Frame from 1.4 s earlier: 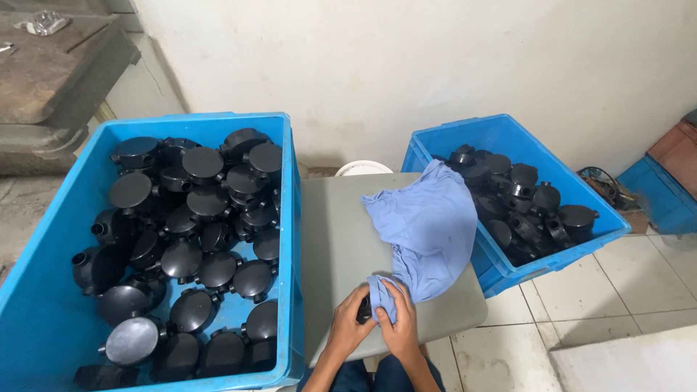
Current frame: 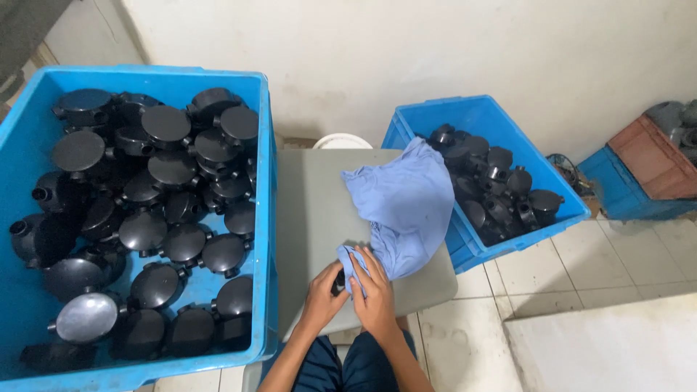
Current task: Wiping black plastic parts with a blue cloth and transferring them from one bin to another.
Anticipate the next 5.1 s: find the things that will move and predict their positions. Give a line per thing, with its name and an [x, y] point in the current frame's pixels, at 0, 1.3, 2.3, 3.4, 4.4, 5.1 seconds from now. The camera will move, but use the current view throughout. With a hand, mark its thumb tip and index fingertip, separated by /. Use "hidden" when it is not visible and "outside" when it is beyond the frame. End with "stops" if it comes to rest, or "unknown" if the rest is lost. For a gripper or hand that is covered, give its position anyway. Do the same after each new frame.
round black plastic part: [345, 279] [352, 273] [345, 286] [345, 275] [340, 263] [341, 267]
left hand: [353, 282]/[353, 263] [354, 283]/[349, 262] [358, 286]/[354, 262] [338, 271]/[336, 254] [355, 278]/[324, 255] [348, 276]/[333, 248]
right hand: [354, 276]/[350, 253] [378, 274]/[371, 258] [349, 285]/[343, 265] [373, 275]/[368, 272] [373, 273]/[367, 285] [334, 280]/[354, 250]

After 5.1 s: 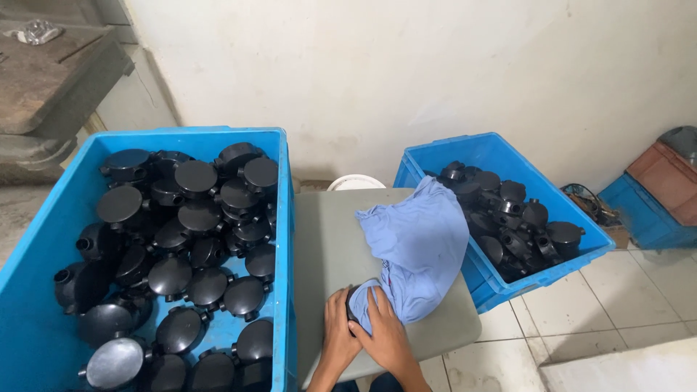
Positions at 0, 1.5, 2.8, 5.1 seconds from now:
round black plastic part: [358, 307] [373, 310] [364, 319] hidden
left hand: [365, 316]/[349, 287] [376, 323]/[370, 297] [367, 312]/[368, 294] unknown
right hand: [351, 321]/[370, 289] [387, 323]/[398, 297] [362, 341]/[365, 304] unknown

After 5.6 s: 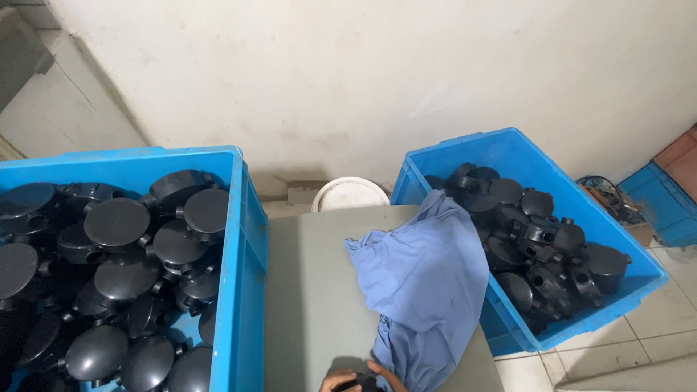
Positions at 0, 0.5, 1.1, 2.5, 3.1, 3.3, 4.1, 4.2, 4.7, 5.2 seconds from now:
light blue cloth: hidden [425, 280] [425, 289] [424, 304] [421, 304] [422, 299] [422, 300] [424, 299] [427, 300] [437, 287]
round black plastic part: hidden [363, 381] [363, 385] [350, 375] [347, 373] [349, 372] [346, 373] [346, 380] outside [506, 342]

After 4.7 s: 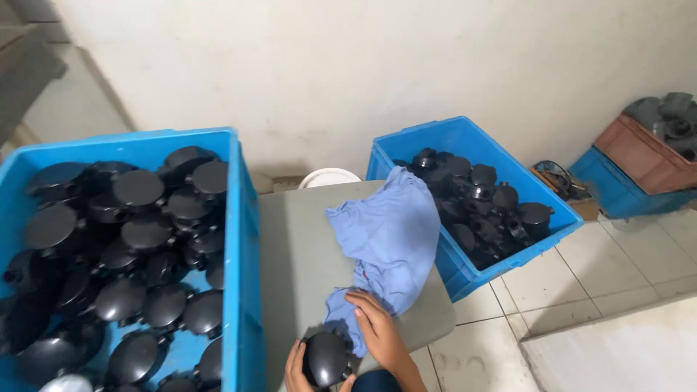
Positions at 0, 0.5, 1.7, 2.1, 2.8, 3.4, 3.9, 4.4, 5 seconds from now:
light blue cloth: [389, 242] [395, 230] [389, 234] [365, 254] [363, 264] stops
round black plastic part: [326, 358] [458, 272] [481, 188] stops
round black plastic part: [205, 313] [205, 313] [205, 313] [205, 313] [205, 313] [205, 313] [205, 313] [205, 313] [220, 316]
left hand: [354, 367]/[304, 344] [468, 286]/[449, 240] [438, 211]/[432, 184] [388, 254]/[385, 225] [421, 339]/[416, 300] [153, 348]/[151, 311] [139, 316]/[132, 276] [194, 354]/[187, 303] [207, 332]/[193, 299]
right hand: [356, 309]/[345, 297] [465, 283]/[479, 256] [439, 206]/[443, 191] [382, 254]/[384, 235] [427, 342]/[417, 309] [191, 340]/[145, 314] [146, 301]/[118, 279] [236, 316]/[213, 300] [220, 303]/[216, 296]

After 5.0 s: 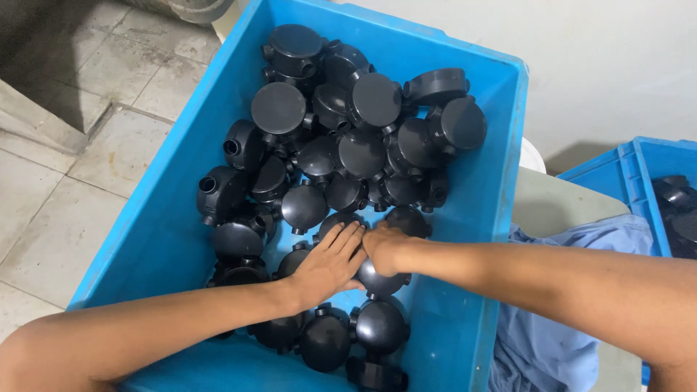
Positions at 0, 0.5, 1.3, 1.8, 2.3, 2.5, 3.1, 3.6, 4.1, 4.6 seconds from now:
light blue cloth: [566, 305] [566, 305] [566, 305] [570, 306] [637, 317] [632, 315] [608, 305] [621, 312] [611, 315] [610, 319]
round black plastic part: [381, 275] [408, 257] outside [487, 342] [532, 351] [531, 348] [529, 338] [533, 350] [529, 342] [527, 339]
left hand: [366, 287]/[365, 246] [382, 290]/[386, 216] outside/[501, 360] [476, 339]/[462, 305] [537, 365]/[521, 307] [536, 363]/[521, 312] [528, 353]/[524, 307] [531, 357]/[525, 301] [536, 369]/[518, 295] [538, 370]/[514, 294]
right hand: [383, 260]/[377, 246] [381, 240]/[374, 211] outside/[539, 376] [549, 359]/[545, 346] [546, 342]/[540, 323] [515, 351]/[528, 323] [515, 352]/[524, 316] [526, 353]/[524, 316] [518, 341]/[517, 314] [521, 330]/[528, 306]

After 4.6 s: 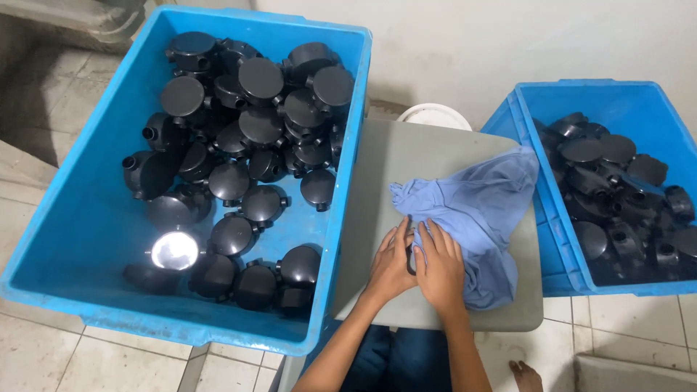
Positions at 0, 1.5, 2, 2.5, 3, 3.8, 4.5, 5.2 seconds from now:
right hand: [416, 247]/[419, 226] [427, 246]/[437, 226] [430, 250]/[444, 230] [426, 251]/[440, 229] [433, 249]/[439, 229] [419, 262]/[421, 239] [424, 259]/[438, 235] [414, 265]/[414, 242]

